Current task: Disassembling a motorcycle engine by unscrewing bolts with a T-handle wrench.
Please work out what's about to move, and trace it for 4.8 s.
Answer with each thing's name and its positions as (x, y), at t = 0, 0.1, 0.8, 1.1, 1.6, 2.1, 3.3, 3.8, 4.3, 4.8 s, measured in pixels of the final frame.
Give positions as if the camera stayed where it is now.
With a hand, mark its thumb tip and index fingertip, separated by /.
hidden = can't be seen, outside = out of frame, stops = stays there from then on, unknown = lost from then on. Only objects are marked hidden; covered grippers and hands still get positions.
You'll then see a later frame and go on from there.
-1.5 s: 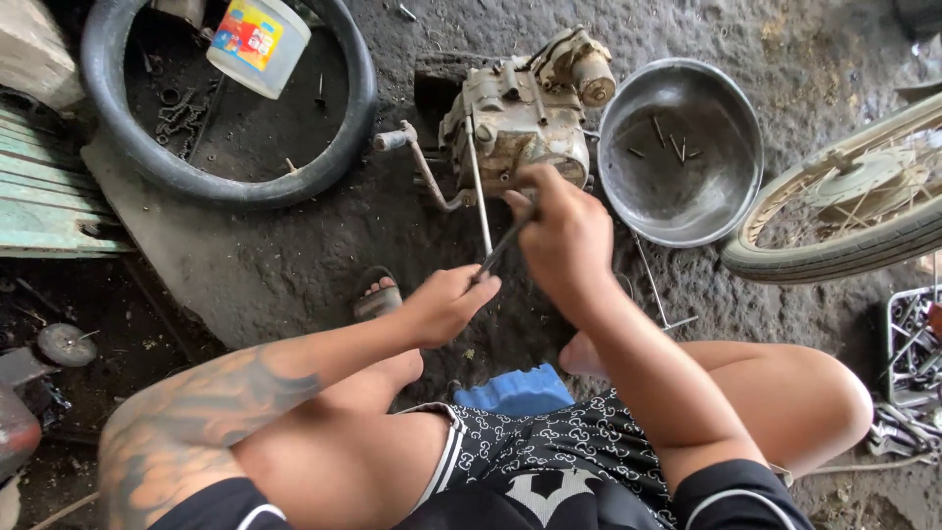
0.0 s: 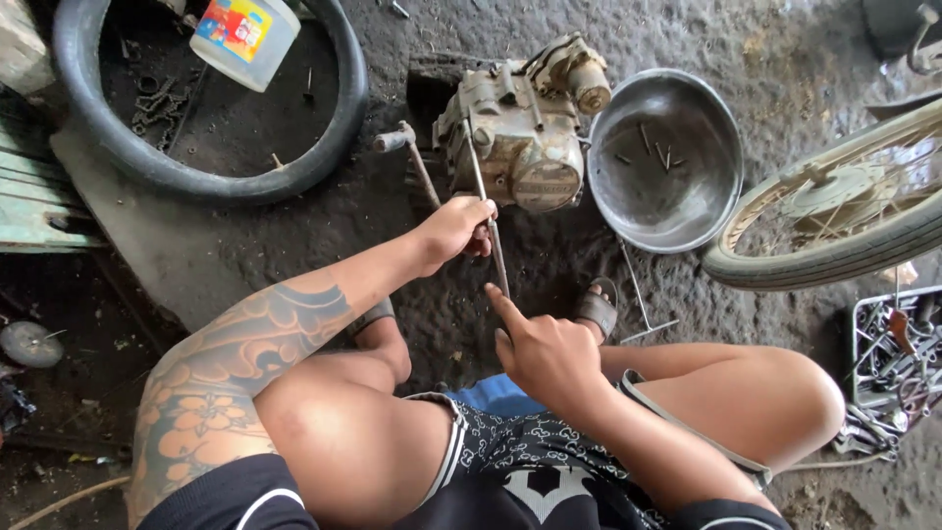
metal T-handle wrench: (487, 213) (487, 209) (469, 211) (444, 210) (465, 208) (478, 202) (469, 209) (470, 208) (472, 210) (464, 201)
left hand: (495, 203)/(498, 221) (495, 201)/(498, 217) (477, 203)/(479, 215) (458, 200)/(450, 214) (473, 196)/(458, 215) (481, 197)/(483, 215) (478, 205)/(475, 223) (478, 203)/(474, 226) (479, 210)/(476, 229) (469, 201)/(470, 220)
right hand: (501, 338)/(494, 296) (503, 339)/(497, 294) (448, 320)/(435, 297) (477, 312)/(513, 230) (437, 322)/(403, 271) (494, 326)/(516, 267) (489, 323)/(519, 247) (493, 323)/(514, 289) (476, 346)/(484, 292) (435, 292)/(451, 227)

